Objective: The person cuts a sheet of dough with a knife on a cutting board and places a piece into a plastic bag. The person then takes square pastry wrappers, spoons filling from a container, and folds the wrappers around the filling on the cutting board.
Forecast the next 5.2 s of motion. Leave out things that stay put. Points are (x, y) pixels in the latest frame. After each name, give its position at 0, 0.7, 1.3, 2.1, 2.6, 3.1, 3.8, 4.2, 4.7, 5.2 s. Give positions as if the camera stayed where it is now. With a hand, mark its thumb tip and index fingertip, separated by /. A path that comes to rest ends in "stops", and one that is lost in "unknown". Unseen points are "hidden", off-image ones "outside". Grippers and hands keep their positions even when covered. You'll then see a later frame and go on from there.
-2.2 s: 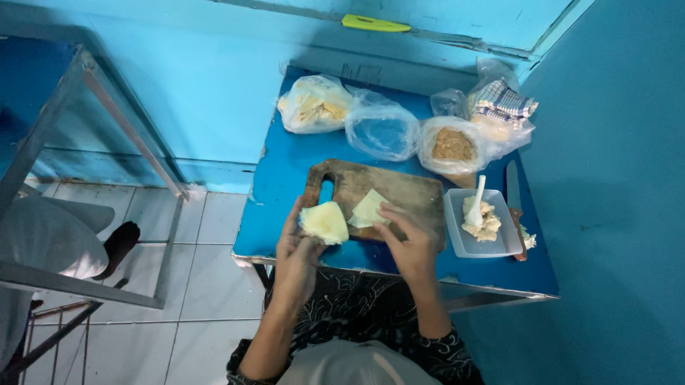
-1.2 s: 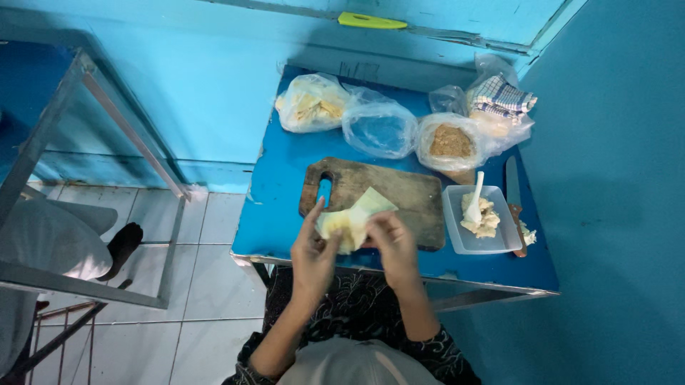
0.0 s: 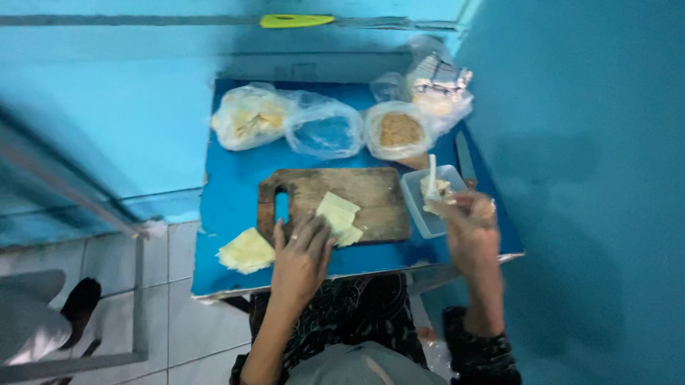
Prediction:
clear plastic container with filling and white spoon: (433, 200) (433, 200) (447, 200) (445, 201) (452, 207) (292, 170) (264, 150) (262, 140) stops
left hand: (329, 241)/(327, 229) (332, 247)/(330, 224) (417, 269)/(422, 233) (428, 262)/(435, 224) (305, 239)/(289, 227) (299, 241)/(288, 227) (299, 241)/(287, 226) (299, 241)/(288, 227) (308, 250)/(290, 234) (313, 237)/(294, 222)
right hand: (444, 216)/(429, 198) (482, 209)/(466, 193) (481, 215)/(457, 206) (469, 237)/(456, 227) (471, 242)/(471, 238) (318, 206)/(324, 195) (283, 174)/(286, 168) (283, 167)/(283, 163) (333, 165)/(318, 154) (305, 156)/(280, 151)

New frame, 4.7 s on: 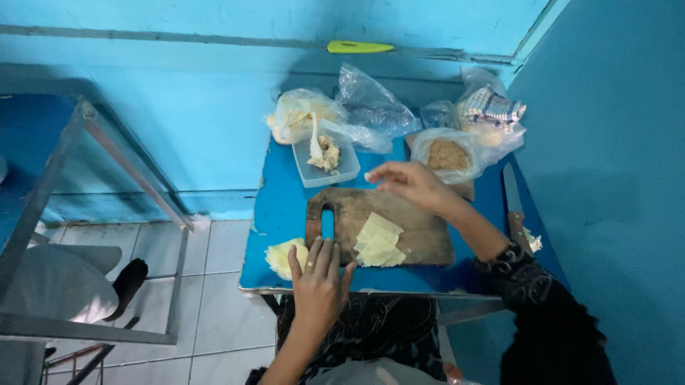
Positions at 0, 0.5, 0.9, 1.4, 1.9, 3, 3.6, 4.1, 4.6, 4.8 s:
left hand: (350, 263)/(335, 245) (356, 251)/(339, 234) (354, 252)/(338, 232) (367, 263)/(362, 250) stops
right hand: (382, 185)/(369, 172) (355, 173)/(332, 165) (357, 160)/(344, 162) (399, 245)/(381, 237) (404, 255)/(389, 241) (400, 218)/(376, 194) (357, 167)/(346, 171) (406, 211)/(381, 208) (398, 231)/(379, 213) (410, 234)/(387, 220)

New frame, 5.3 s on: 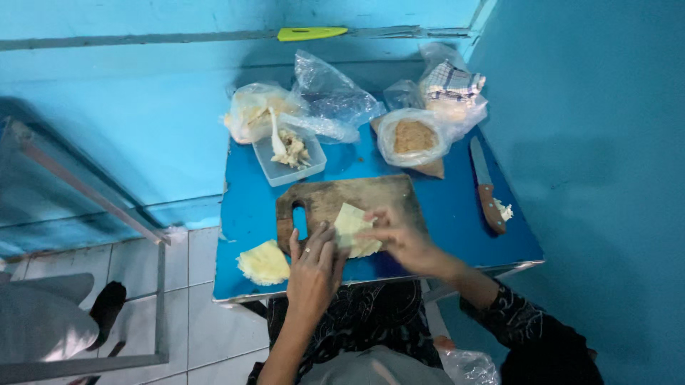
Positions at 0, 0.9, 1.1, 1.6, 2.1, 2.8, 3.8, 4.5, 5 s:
plastic bag of brown filling: (413, 137) (415, 138) (414, 138) (445, 183) (448, 186) stops
left hand: (343, 250)/(334, 240) (353, 264)/(331, 231) (353, 253)/(330, 227) (353, 253)/(333, 232) (361, 263)/(332, 227) (345, 252)/(341, 238) (338, 256)/(333, 248) stops
right hand: (386, 237)/(355, 231) (442, 179)/(463, 130) (439, 170)/(462, 129) (457, 229)/(486, 194) (461, 223)/(469, 192) (373, 229)/(367, 227) (456, 199)/(461, 174) (445, 188)/(466, 161) (356, 243)/(357, 219)

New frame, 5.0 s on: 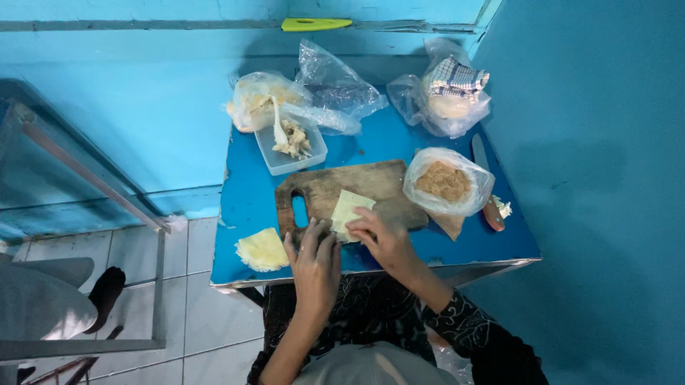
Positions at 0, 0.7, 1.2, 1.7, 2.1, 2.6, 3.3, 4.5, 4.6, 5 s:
square pastry wrapper: (346, 230) (346, 230) (346, 230) (346, 230) (368, 231) (365, 232) (361, 229) (358, 222) stops
left hand: (336, 246)/(333, 236) (343, 243)/(341, 236) (344, 245)/(345, 238) (346, 241)/(341, 240) (348, 247)/(354, 237) (346, 247)/(350, 237) (357, 232)/(346, 226) (354, 227)/(349, 221) stops
right hand: (352, 233)/(355, 209) (365, 225)/(369, 204) (364, 224)/(364, 206) (394, 233)/(396, 217) (385, 235)/(386, 221) (373, 236)/(374, 224) (364, 227)/(365, 222) (368, 224)/(366, 217) (367, 227)/(366, 219) (368, 221)/(368, 212)

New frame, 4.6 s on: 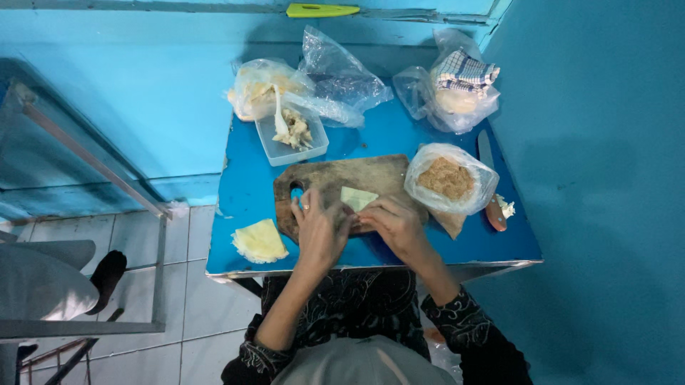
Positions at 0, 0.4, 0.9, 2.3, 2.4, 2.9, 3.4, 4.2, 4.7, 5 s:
square pastry wrapper: (355, 217) (357, 216) (358, 214) (367, 208) (362, 219) (361, 228) (381, 197) (413, 108) hidden hidden
clear plastic bag: (340, 79) (340, 79) (340, 79) (340, 79) (340, 79) (340, 79) (340, 79) (387, 92) (358, 127) (367, 122)
left hand: (352, 220)/(348, 212) (354, 217)/(349, 213) (351, 222)/(350, 211) (363, 225)/(342, 193) (362, 231)/(349, 196) (353, 238)/(354, 222) (362, 224)/(349, 175) (382, 59)/(383, 50) (367, 99)/(377, 86) (361, 111)/(391, 76)
right hand: (365, 222)/(363, 214) (366, 216)/(366, 206) (364, 209)/(366, 201) (379, 209)/(373, 178) (374, 220)/(367, 185) (377, 235)/(385, 196) (396, 192)/(394, 164) (432, 99)/(433, 77) (375, 134)/(370, 126) (379, 138)/(362, 130)

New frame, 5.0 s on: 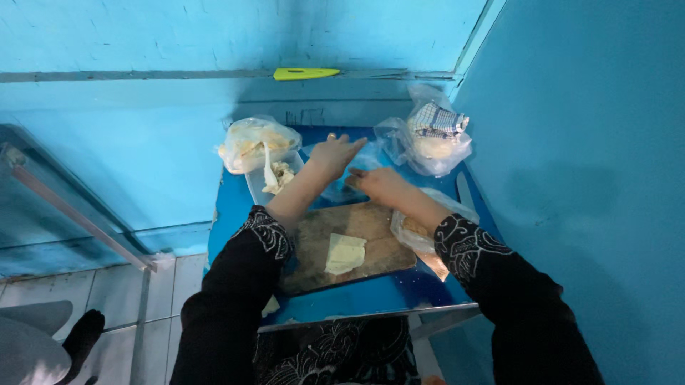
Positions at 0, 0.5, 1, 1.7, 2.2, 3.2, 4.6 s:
left hand: (345, 164)/(371, 132) (340, 180)/(377, 146) (343, 198)/(369, 133) (338, 281)/(321, 265) (334, 277)/(316, 268) (330, 277)/(319, 275) (338, 278)/(327, 272)
right hand: (364, 187)/(347, 180) (359, 190)/(352, 184) (417, 200)/(420, 187) (432, 233)/(432, 213) (392, 233)/(401, 210) (366, 250)/(372, 231) (363, 251)/(369, 233)

